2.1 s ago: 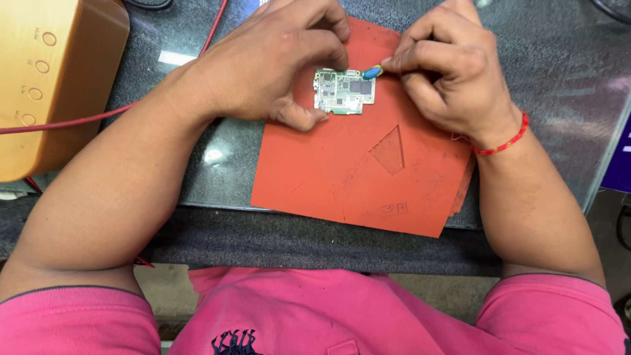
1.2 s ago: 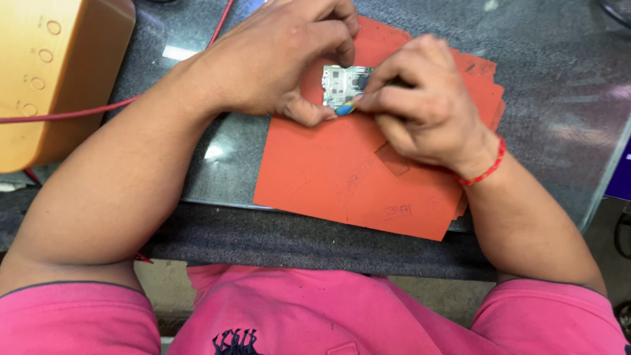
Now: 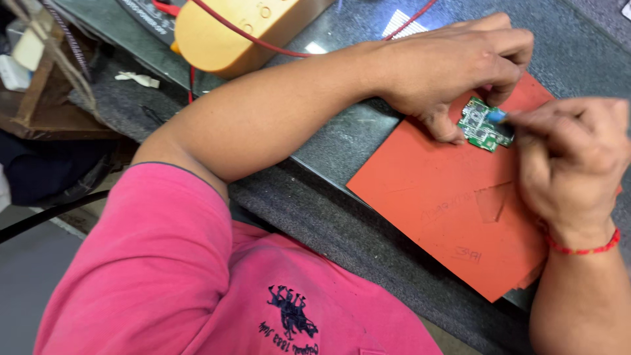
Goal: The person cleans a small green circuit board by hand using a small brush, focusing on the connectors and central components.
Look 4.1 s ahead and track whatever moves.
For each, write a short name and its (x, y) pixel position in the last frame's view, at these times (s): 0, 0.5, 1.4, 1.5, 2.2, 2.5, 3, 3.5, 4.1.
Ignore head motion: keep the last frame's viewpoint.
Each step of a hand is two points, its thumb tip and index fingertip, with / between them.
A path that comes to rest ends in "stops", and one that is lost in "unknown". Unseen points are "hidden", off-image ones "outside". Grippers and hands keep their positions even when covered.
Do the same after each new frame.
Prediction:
small green circuit board: (486, 126) (497, 132) (494, 132) (503, 129) (500, 130) (498, 135) (500, 134) (499, 135) (507, 136)
small blue-headed brush: (502, 117) (497, 117) (494, 145) (540, 127) (520, 142) (502, 148) (520, 149) (501, 150) (501, 156)
left hand: (446, 138)/(479, 100) (458, 146)/(514, 99) (461, 147)/(501, 109) (462, 145)/(499, 109) (461, 142)/(500, 104) (457, 145)/(502, 105) (463, 146)/(505, 105) (457, 146)/(504, 111) (462, 150)/(512, 114)
right hand: (527, 132)/(517, 131) (527, 131)/(517, 129) (538, 150)/(529, 147) (555, 143)/(543, 140) (557, 147)/(552, 147) (550, 152)/(538, 150) (573, 153)/(556, 147) (551, 159)/(544, 154) (539, 160)/(530, 155)

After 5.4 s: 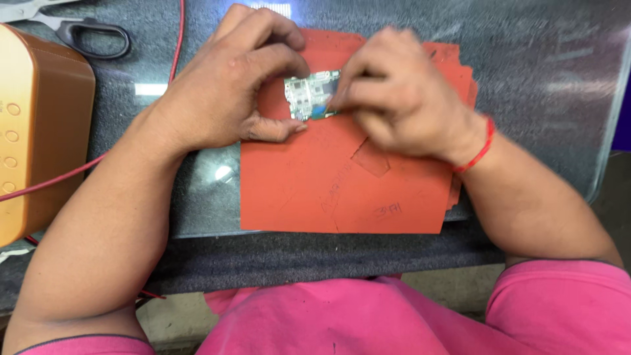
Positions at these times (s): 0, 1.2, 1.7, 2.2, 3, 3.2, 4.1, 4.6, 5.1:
small blue-headed brush: (322, 108) (313, 76) (290, 85) (300, 87) (324, 85) (335, 75) (325, 77) (318, 81) (329, 80)
left hand: (293, 127)/(299, 70) (291, 125)/(295, 63) (290, 126)/(296, 60) (290, 131)/(294, 66) (299, 119)/(295, 67) (299, 115)/(295, 68) (306, 114)/(291, 67) (303, 129)/(285, 68) (300, 142)/(290, 76)
right hand: (371, 88)/(355, 95) (343, 107)/(329, 109) (326, 102)/(311, 109) (332, 89)/(318, 95) (358, 82)/(344, 90) (370, 75)/(353, 80) (359, 74)/(344, 75) (347, 82)/(338, 87) (356, 84)/(343, 87)

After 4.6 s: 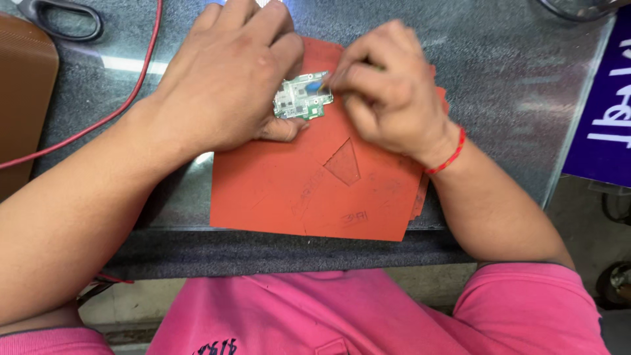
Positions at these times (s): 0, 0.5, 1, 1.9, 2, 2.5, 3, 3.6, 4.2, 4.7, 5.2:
small green circuit board: (304, 96) (309, 102) (300, 98) (303, 101) (297, 99) (297, 105) (298, 108) (299, 107) (310, 110) stops
small blue-headed brush: (317, 85) (328, 84) (325, 86) (331, 87) (317, 113) (315, 121) (318, 120) (331, 98) (307, 103) (316, 112) (304, 108)
left hand: (297, 131)/(285, 68) (294, 144)/(290, 77) (287, 137)/(281, 71) (272, 127)/(295, 78) (273, 130)/(295, 79) (274, 132)/(295, 81) (279, 134)/(290, 87) (285, 140)/(291, 85) (308, 142)/(291, 76) (304, 145)/(296, 74) (304, 147)/(302, 75)
right hand: (345, 88)/(337, 92) (353, 91)/(341, 93) (356, 85)/(343, 88) (359, 94)/(346, 102) (355, 99)/(344, 105) (348, 106)/(337, 112) (349, 108)/(337, 114) (357, 100)/(343, 109) (327, 103)/(312, 110) (344, 99)/(332, 108) (325, 105)/(315, 110)

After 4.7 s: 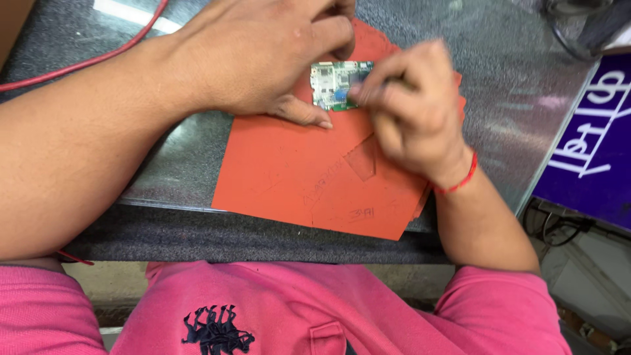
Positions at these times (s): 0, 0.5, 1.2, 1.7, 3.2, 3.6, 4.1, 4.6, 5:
small green circuit board: (341, 84) (336, 87) (346, 93) (349, 92) (350, 93) (349, 92) (350, 96) (341, 92) (338, 94)
small blue-headed brush: (345, 95) (336, 87) (372, 81) (372, 81) (370, 90) (368, 94) (371, 95) (328, 107) (335, 80)
left hand: (324, 126)/(338, 47) (321, 129)/(342, 50) (320, 137)/(346, 66) (322, 134)/(345, 67) (326, 134)/(347, 71) (320, 130)/(343, 68) (320, 130)/(346, 72) (320, 137)/(351, 63) (319, 132)/(362, 47)
right hand: (377, 89)/(365, 94) (357, 90)/(349, 92) (380, 94)/(375, 103) (399, 92)/(385, 95) (392, 99)/(381, 101) (398, 91)/(391, 96) (401, 97)/(389, 97) (367, 93)/(347, 89) (365, 91)/(347, 90)

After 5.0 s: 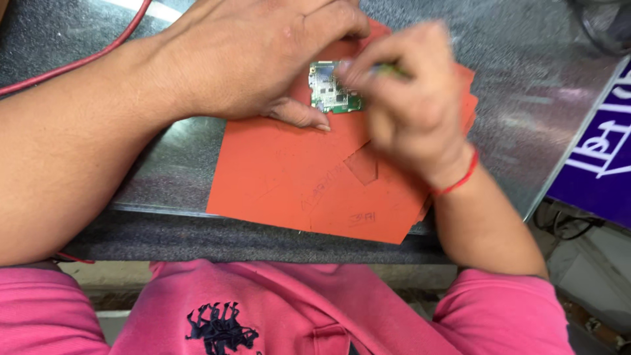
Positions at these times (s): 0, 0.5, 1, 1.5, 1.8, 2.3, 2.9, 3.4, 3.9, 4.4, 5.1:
small green circuit board: (335, 88) (342, 90) (344, 86) (333, 84) (347, 84) (347, 82) (355, 87) (356, 84) (353, 95) (350, 90) (356, 86)
small blue-headed brush: (331, 71) (352, 86) (351, 78) (329, 80) (355, 101) (353, 95) (351, 109) (357, 110) (343, 109) (363, 105) (371, 95)
left hand: (317, 130)/(360, 32) (317, 132)/(342, 52) (318, 129)/(341, 47) (318, 127)/(355, 38) (320, 125)/(342, 51) (323, 127)/(352, 53) (328, 124)/(359, 59) (315, 105)/(359, 53) (316, 112)/(367, 65) (307, 110)/(355, 66) (320, 108)/(369, 60)
right hand: (366, 82)/(346, 82) (376, 89)/(367, 95) (373, 87)/(354, 93) (366, 88)/(344, 90) (396, 89)/(381, 93) (385, 93)/(372, 101) (398, 101)/(386, 103) (406, 104)/(393, 102) (394, 112)/(383, 107) (407, 102)/(394, 100) (395, 104)/(384, 103)

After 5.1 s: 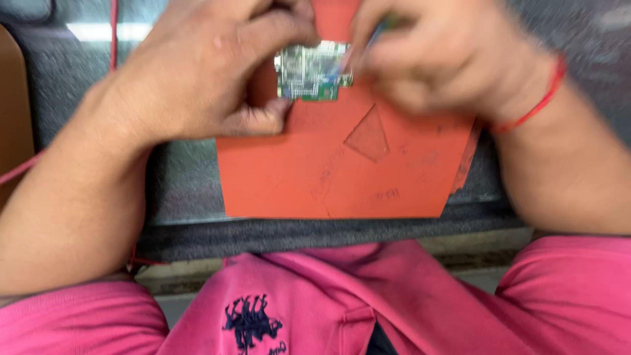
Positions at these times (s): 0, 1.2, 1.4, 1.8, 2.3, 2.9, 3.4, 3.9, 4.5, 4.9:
small green circuit board: (313, 71) (298, 70) (296, 69) (289, 65) (287, 68) (295, 66) (292, 62) (302, 44) (299, 44) (295, 43)
small blue-headed brush: (340, 73) (290, 59) (284, 64) (296, 77) (301, 73) (280, 58) (286, 56) (316, 66) (307, 52) (282, 23)
left hand: (284, 105)/(314, 39) (283, 106)/(265, 23) (288, 109)/(271, 21) (283, 116)/(272, 26) (285, 122)/(273, 32) (289, 114)/(294, 17) (283, 113)/(274, 32) (288, 92)/(286, 12) (278, 96)/(279, 12) (282, 96)/(286, 0)
right hand: (373, 73)/(356, 78) (332, 57)/(312, 64) (319, 52)/(297, 60) (336, 56)/(319, 71) (335, 56)/(324, 69) (319, 54)/(291, 66) (335, 44)/(308, 54) (368, 46)/(350, 53) (348, 43)/(332, 52) (329, 40)/(311, 50)

